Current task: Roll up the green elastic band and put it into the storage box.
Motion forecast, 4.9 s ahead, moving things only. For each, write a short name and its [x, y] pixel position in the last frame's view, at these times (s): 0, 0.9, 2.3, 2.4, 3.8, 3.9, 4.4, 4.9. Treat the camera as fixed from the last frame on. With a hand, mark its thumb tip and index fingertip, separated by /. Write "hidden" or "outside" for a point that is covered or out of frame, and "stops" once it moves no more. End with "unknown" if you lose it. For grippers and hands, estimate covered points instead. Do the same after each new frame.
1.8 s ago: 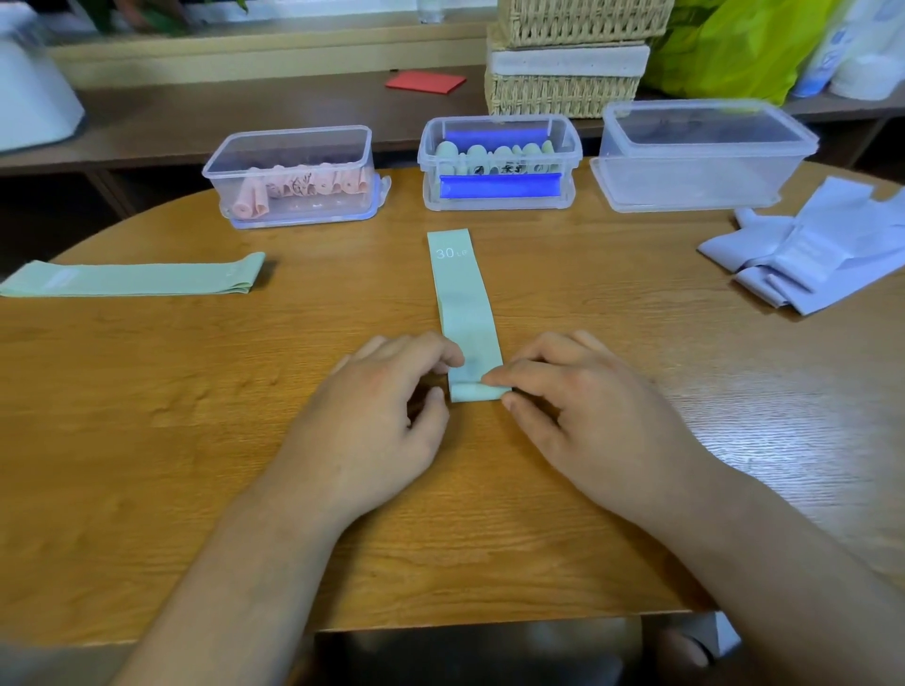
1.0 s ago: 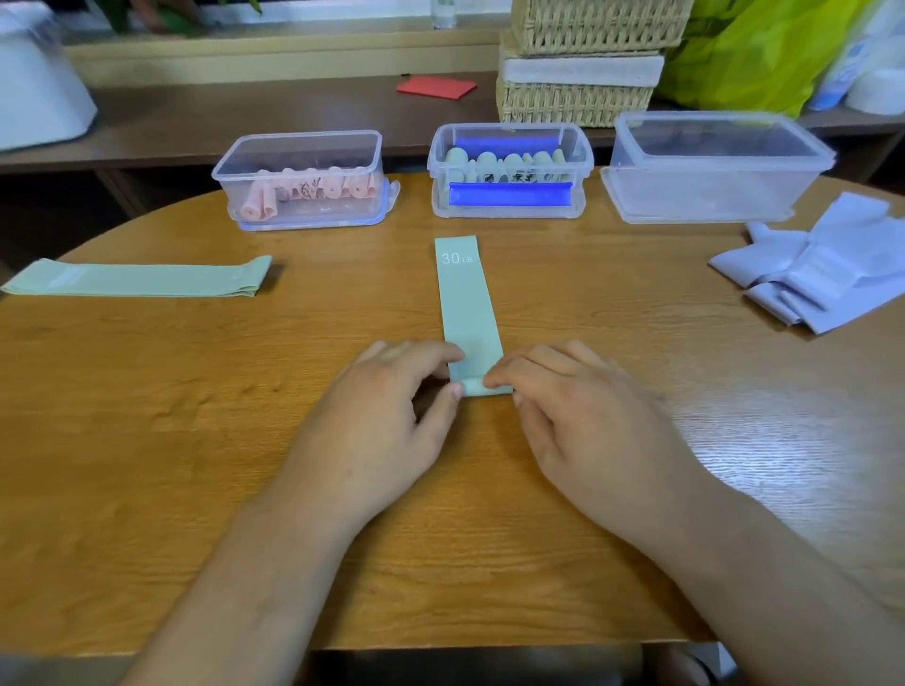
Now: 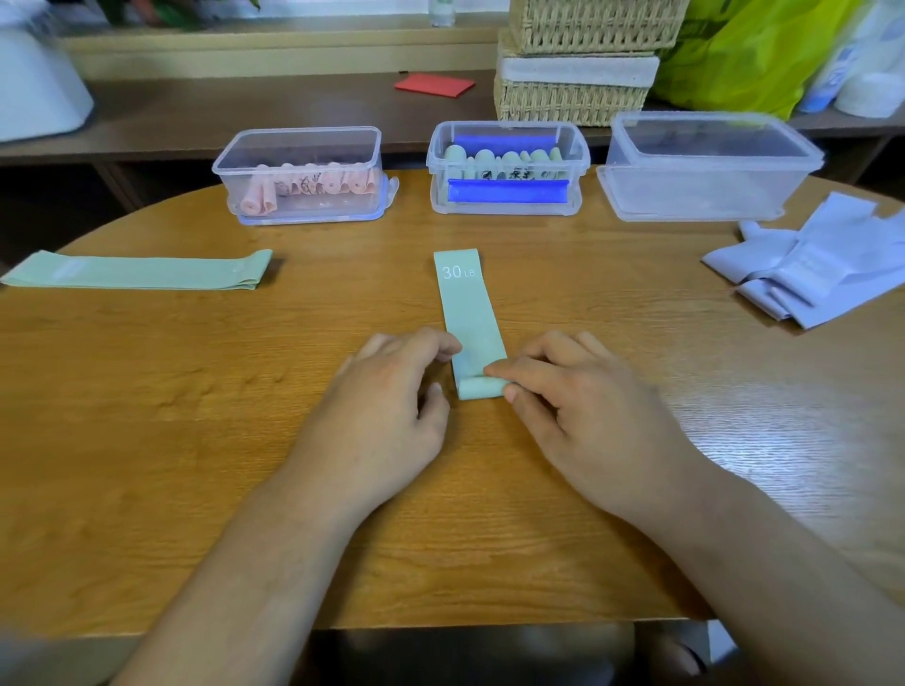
green elastic band: [471, 325] [487, 326] [488, 313] [489, 314] [499, 340] [496, 351] [498, 383] [500, 371]
left hand: [438, 382]/[462, 339] [464, 391]/[469, 363] [471, 392]/[486, 346] [459, 385]/[476, 343] [448, 396]/[489, 345] [446, 394]/[487, 349] [448, 402]/[491, 390] [439, 396]/[489, 362]
right hand: [514, 386]/[489, 366] [516, 388]/[507, 373] [506, 369]/[495, 342] [504, 370]/[498, 349] [516, 387]/[511, 361] [517, 390]/[512, 370] [515, 404]/[515, 387] [519, 396]/[509, 369]

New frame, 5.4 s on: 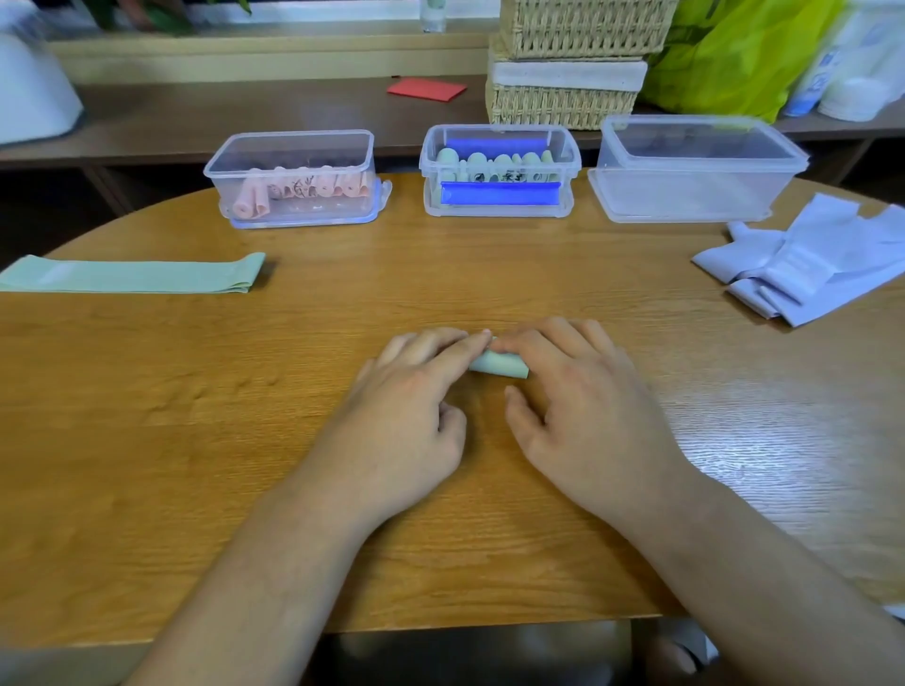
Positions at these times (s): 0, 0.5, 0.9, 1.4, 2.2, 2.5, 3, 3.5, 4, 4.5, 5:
green elastic band: [498, 364] [513, 329] [493, 355] [495, 385] [508, 375] [504, 381] [491, 369] [503, 361] [484, 337] [479, 137] [484, 162]
left hand: [445, 405]/[488, 324] [450, 385]/[467, 310] [519, 408]/[495, 302] [523, 426]/[498, 305] [519, 437]/[499, 330] [503, 428]/[494, 344] [484, 368]/[487, 346] [463, 343]/[475, 319] [468, 314]/[454, 305] [385, 283]/[383, 253] [383, 286]/[381, 251]
right hand: [512, 391]/[496, 347] [530, 334]/[528, 309] [519, 360]/[477, 352] [495, 355]/[462, 375] [503, 381]/[482, 378] [499, 383]/[478, 377] [497, 383]/[497, 361] [510, 363]/[509, 349] [478, 338]/[486, 320] [483, 136]/[496, 121] [476, 151]/[488, 143]

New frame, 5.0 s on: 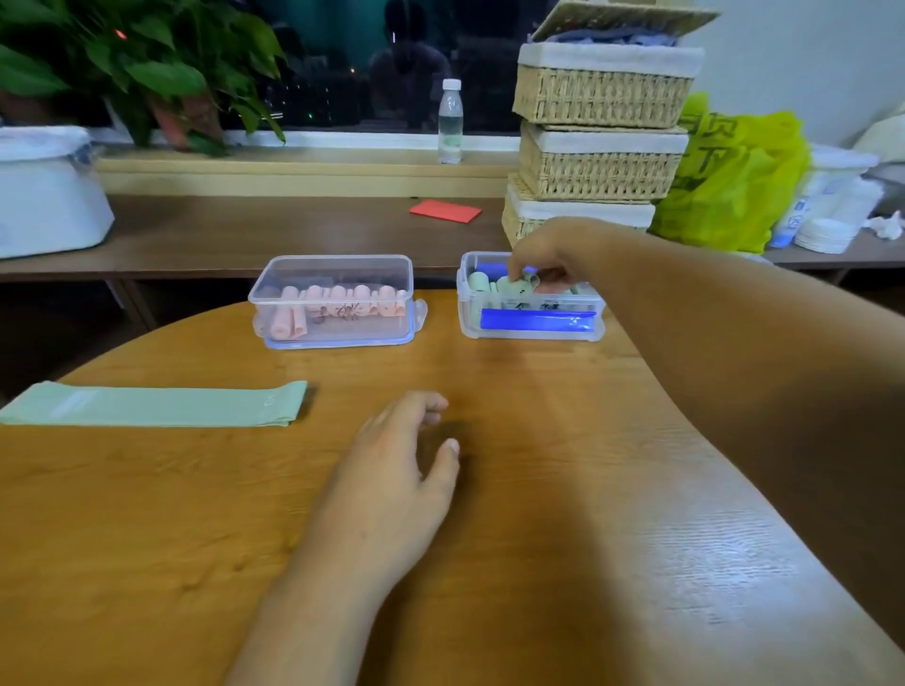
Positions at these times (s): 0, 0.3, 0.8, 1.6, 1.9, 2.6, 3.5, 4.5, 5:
green elastic band: [156, 406] [156, 406] [156, 406] [156, 406] [151, 406] [410, 429] [536, 470] stops
left hand: [451, 434]/[449, 396] [448, 429]/[436, 381] [453, 435]/[441, 381] [345, 441]/[328, 415] [307, 443]/[285, 434] [386, 461]/[391, 414] [531, 571]/[543, 521] [556, 560]/[561, 554] [553, 595]/[556, 570]
right hand: [514, 281]/[524, 273] [507, 295]/[517, 286] [522, 303]/[536, 298] [376, 378]/[361, 377] [310, 403]/[290, 393] [590, 403]/[575, 397] [592, 441]/[571, 423] [588, 566]/[586, 550] [591, 597]/[581, 579]

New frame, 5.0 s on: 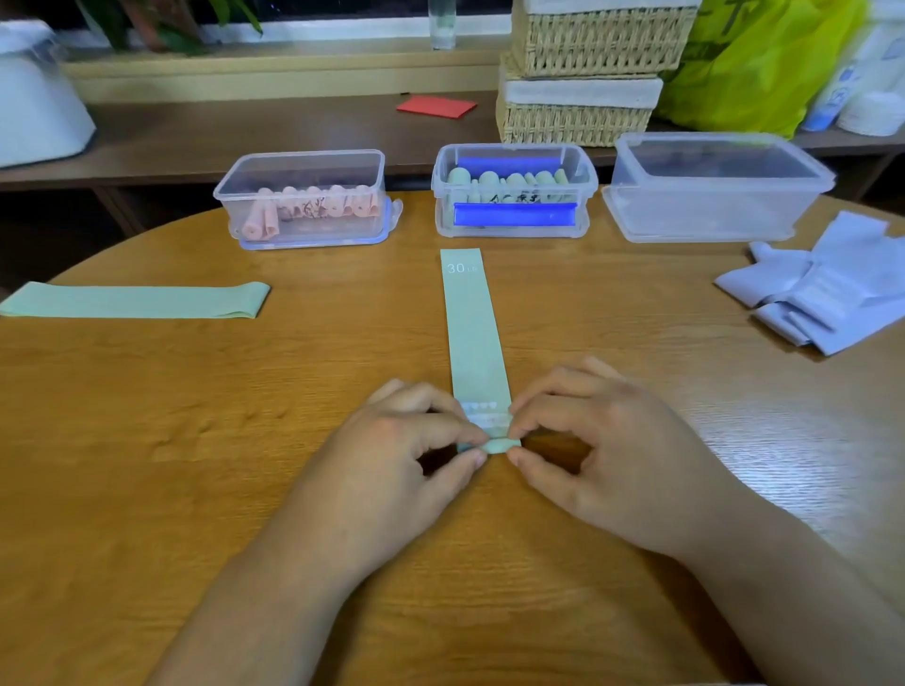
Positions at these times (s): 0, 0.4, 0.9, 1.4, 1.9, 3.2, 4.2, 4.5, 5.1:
green elastic band: [477, 352] [479, 354] [477, 350] [476, 345] [476, 334] [478, 347] [483, 363] [485, 362] [484, 350]
left hand: [481, 456]/[488, 436] [476, 457]/[490, 433] [472, 434]/[487, 414] [462, 433]/[484, 400] [459, 414]/[466, 348] [460, 430]/[475, 370] [407, 425]/[456, 369] [431, 437]/[485, 410] [435, 425]/[468, 346]
right hand: [515, 457]/[509, 444] [513, 454]/[499, 444] [515, 433]/[493, 424] [516, 429]/[492, 397] [505, 405]/[488, 378] [537, 416]/[500, 392] [520, 427]/[498, 403] [520, 420]/[495, 395] [519, 409]/[501, 376]

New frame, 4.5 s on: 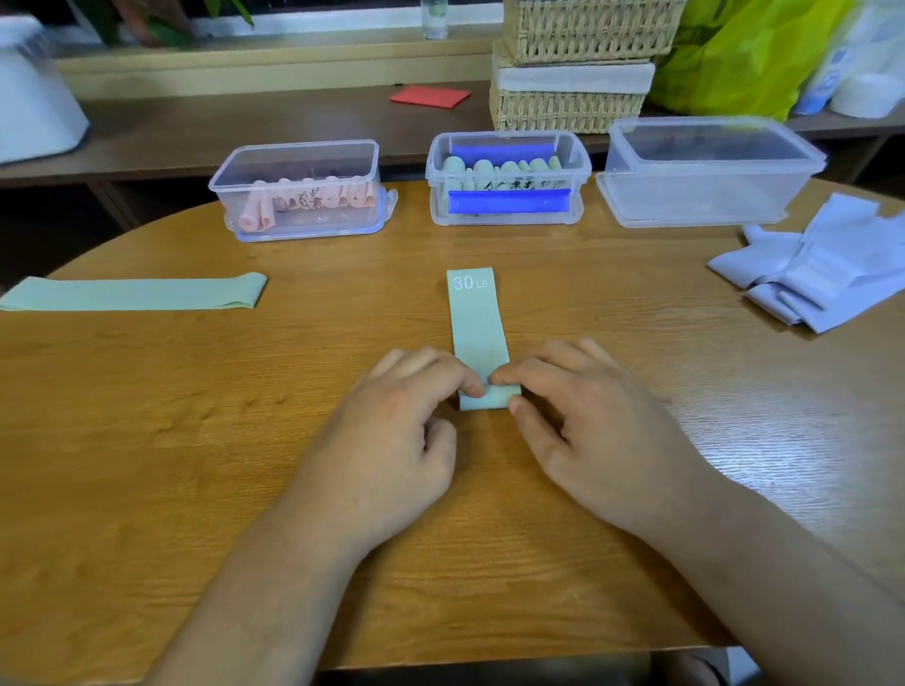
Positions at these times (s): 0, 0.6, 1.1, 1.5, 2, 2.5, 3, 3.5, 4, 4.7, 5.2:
green elastic band: [479, 339] [478, 328] [483, 353] [481, 347] [479, 335] [482, 355] [481, 342] [477, 332] [470, 318] [513, 336] [474, 366]
left hand: [429, 418]/[482, 391] [433, 407]/[464, 330] [426, 409]/[468, 370] [436, 414]/[483, 376] [438, 410]/[454, 325] [434, 405]/[459, 337] [434, 412]/[473, 338] [433, 407]/[466, 329] [430, 389]/[410, 281] [455, 386]/[447, 283] [513, 410]/[473, 325]
right hand: [516, 401]/[492, 377] [515, 391]/[497, 359] [520, 409]/[502, 383] [518, 395]/[500, 359] [516, 385]/[493, 351] [524, 399]/[501, 376] [530, 385]/[507, 358] [521, 388]/[494, 331] [485, 352]/[474, 302] [527, 330]/[500, 332] [496, 361]/[450, 364]

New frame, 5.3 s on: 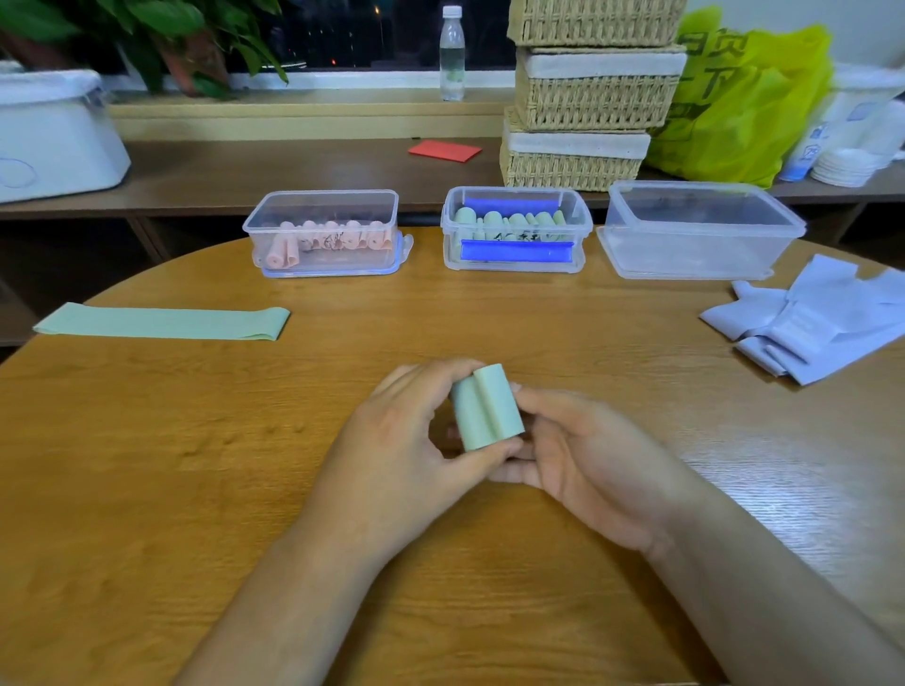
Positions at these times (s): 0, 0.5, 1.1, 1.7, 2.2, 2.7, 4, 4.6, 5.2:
green elastic band: [486, 407] [494, 411] [499, 401] [493, 401] [531, 177] hidden hidden hidden hidden
green elastic band: [163, 322] [163, 322] [163, 322] [163, 322] [163, 322] [163, 322] [163, 322] [180, 322] [421, 359]
left hand: [511, 451]/[483, 373] [500, 460]/[480, 375] [486, 451]/[479, 364] [493, 443]/[488, 365] [452, 347]/[438, 291] [464, 345]/[442, 291] [353, 356]/[335, 326] [304, 366]/[272, 337] [421, 365]/[402, 387]
right hand: [505, 390]/[460, 400] [493, 412]/[470, 410] [496, 405]/[488, 384] [498, 405]/[486, 391] [529, 179]/[547, 169] [531, 216]/[543, 218] [429, 239]/[443, 266] [290, 342]/[284, 314] [514, 314]/[502, 341]

